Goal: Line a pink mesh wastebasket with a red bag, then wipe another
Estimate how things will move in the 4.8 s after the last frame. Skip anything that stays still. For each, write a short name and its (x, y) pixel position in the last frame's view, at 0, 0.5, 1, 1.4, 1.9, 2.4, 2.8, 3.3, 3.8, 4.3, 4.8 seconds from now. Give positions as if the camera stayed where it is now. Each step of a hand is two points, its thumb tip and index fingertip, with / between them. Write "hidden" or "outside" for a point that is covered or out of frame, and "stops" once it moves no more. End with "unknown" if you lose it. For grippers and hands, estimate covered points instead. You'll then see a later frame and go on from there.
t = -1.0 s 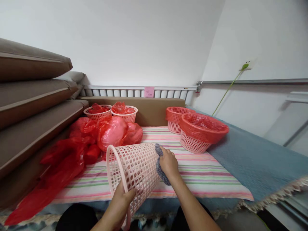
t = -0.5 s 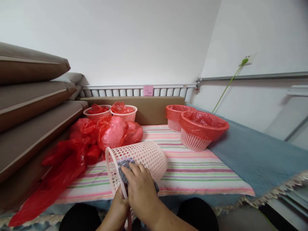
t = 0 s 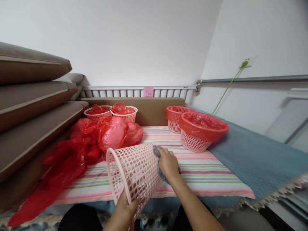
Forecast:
gray-blue cleaning cloth: (160, 162) (164, 166) (143, 169) (134, 172) (133, 172) (148, 164) (160, 160) (161, 164) (137, 167) (134, 169) (160, 159)
left hand: (144, 194)/(138, 173) (144, 192)/(139, 174) (143, 192)/(140, 174) (141, 195)/(137, 177) (141, 194)/(138, 178) (143, 193)/(140, 175) (145, 192)/(140, 174) (145, 192)/(141, 175) (145, 195)/(141, 178) stops
right hand: (163, 156)/(157, 149) (167, 157)/(164, 148) (143, 169)/(137, 157) (134, 178)/(127, 164) (131, 178)/(124, 167) (149, 162)/(143, 152) (162, 154)/(157, 147) (163, 154)/(159, 146) (137, 167)/(130, 156) (134, 169)/(126, 160) (161, 152)/(156, 145)

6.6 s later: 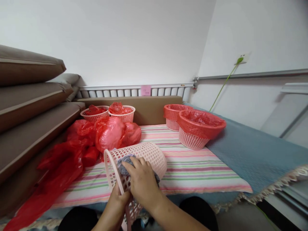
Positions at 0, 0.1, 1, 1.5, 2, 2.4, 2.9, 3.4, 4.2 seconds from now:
gray-blue cleaning cloth: (131, 169) (135, 166) (129, 171) (155, 160) (163, 164) (125, 172) (160, 162) (162, 164) (129, 172)
left hand: (135, 186)/(132, 168) (135, 187)/(133, 168) (135, 191)/(133, 177) (138, 195)/(134, 174) (139, 199)/(136, 177) (138, 198)/(136, 182) (141, 198)/(138, 177) (136, 183)/(133, 164) (134, 190)/(130, 170)
right hand: (130, 173)/(122, 163) (136, 166)/(128, 156) (128, 177)/(124, 164) (155, 151)/(151, 144) (163, 152)/(162, 145) (125, 174)/(119, 162) (161, 151)/(158, 144) (165, 154)/(163, 147) (130, 176)/(122, 164)

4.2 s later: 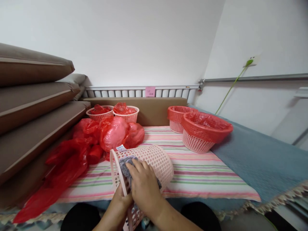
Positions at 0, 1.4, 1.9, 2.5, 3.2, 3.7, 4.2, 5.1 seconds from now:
pink mesh wastebasket: (140, 175) (139, 176) (137, 181) (137, 179) (138, 178) (139, 180) (140, 183) (140, 185)
gray-blue cleaning cloth: (133, 171) (130, 173) (156, 169) (158, 165) (133, 173) (167, 168) (167, 170) (160, 170)
left hand: (138, 190)/(134, 170) (138, 192)/(135, 176) (138, 200)/(136, 174) (138, 200)/(138, 176) (140, 200)/(138, 178) (144, 198)/(139, 175) (139, 186)/(132, 163) (139, 195)/(133, 169)
right hand: (134, 175)/(127, 163) (130, 179)/(123, 164) (158, 163)/(151, 152) (159, 158)/(155, 148) (136, 174)/(127, 161) (170, 157)/(166, 148) (169, 160)/(164, 150) (161, 164)/(154, 153)

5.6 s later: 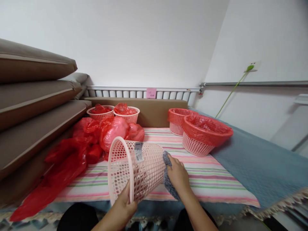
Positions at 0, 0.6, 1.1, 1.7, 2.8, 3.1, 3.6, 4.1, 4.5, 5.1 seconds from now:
pink mesh wastebasket: (138, 169) (133, 172) (136, 174) (135, 177) (135, 176) (136, 176) (135, 179) stops
gray-blue cleaning cloth: (168, 175) (146, 171) (133, 180) (161, 168) (161, 171) (146, 173) (155, 167) (164, 166) (145, 170) (140, 161)
left hand: (143, 196)/(140, 171) (137, 188)/(135, 167) (138, 198)/(138, 173) (139, 191)/(137, 169) (140, 190)/(136, 168) (140, 192)/(137, 171) (141, 200)/(140, 176) (140, 200)/(140, 178) (142, 200)/(142, 178) (141, 208)/(141, 187)
right hand: (172, 166)/(169, 154) (148, 171)/(143, 156) (136, 188)/(126, 170) (164, 161)/(160, 151) (163, 160)/(159, 150) (148, 165)/(144, 151) (156, 159)/(151, 151) (165, 155)/(162, 146) (144, 160)/(138, 148) (127, 158)/(125, 158)

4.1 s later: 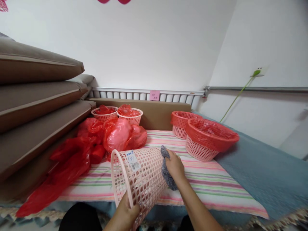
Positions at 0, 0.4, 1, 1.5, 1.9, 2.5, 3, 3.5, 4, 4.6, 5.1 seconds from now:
pink mesh wastebasket: (139, 180) (139, 179) (140, 180) (141, 178) (143, 178) (141, 175) (141, 178) (140, 176) (141, 176) (140, 173) (141, 173)
gray-blue cleaning cloth: (167, 169) (148, 172) (144, 162) (140, 167) (167, 162) (143, 174) (158, 171) (151, 174) (138, 169) (139, 180) (141, 179)
left hand: (144, 202)/(144, 179) (146, 202)/(145, 180) (144, 210)/(145, 188) (146, 207)/(144, 181) (146, 203)/(144, 181) (143, 201)/(142, 177) (145, 201)/(143, 178) (146, 201)/(145, 178) (146, 204)/(145, 187) (144, 199)/(144, 184) (141, 201)/(146, 185)
right hand: (168, 158)/(165, 148) (148, 162)/(142, 149) (131, 159)/(129, 159) (140, 163)/(133, 156) (169, 154)/(164, 148) (147, 173)/(142, 158) (160, 167)/(154, 155) (154, 167)/(149, 154) (134, 171)/(127, 161) (137, 187)/(130, 173) (145, 190)/(134, 173)

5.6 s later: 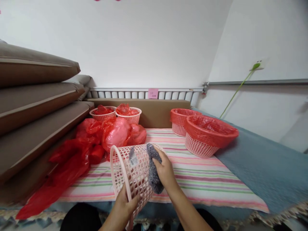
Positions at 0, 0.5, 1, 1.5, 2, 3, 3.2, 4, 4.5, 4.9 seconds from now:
gray-blue cleaning cloth: (154, 169) (144, 171) (165, 170) (142, 174) (162, 164) (160, 165) (160, 166) (139, 176) (164, 165) (135, 171)
left hand: (142, 191)/(135, 171) (143, 189)/(136, 170) (145, 191)/(141, 172) (143, 190)/(141, 175) (146, 195)/(144, 178) (145, 197)/(143, 176) (142, 185)/(138, 166) (145, 197)/(144, 175) (149, 202)/(149, 183) (147, 209)/(150, 192)
right hand: (155, 158)/(153, 146) (148, 172)/(141, 158) (166, 163)/(163, 153) (147, 183)/(138, 166) (164, 155)/(161, 145) (162, 157)/(158, 146) (162, 158)/(158, 147) (146, 173)/(137, 158) (166, 157)/(162, 147) (134, 174)/(124, 164)

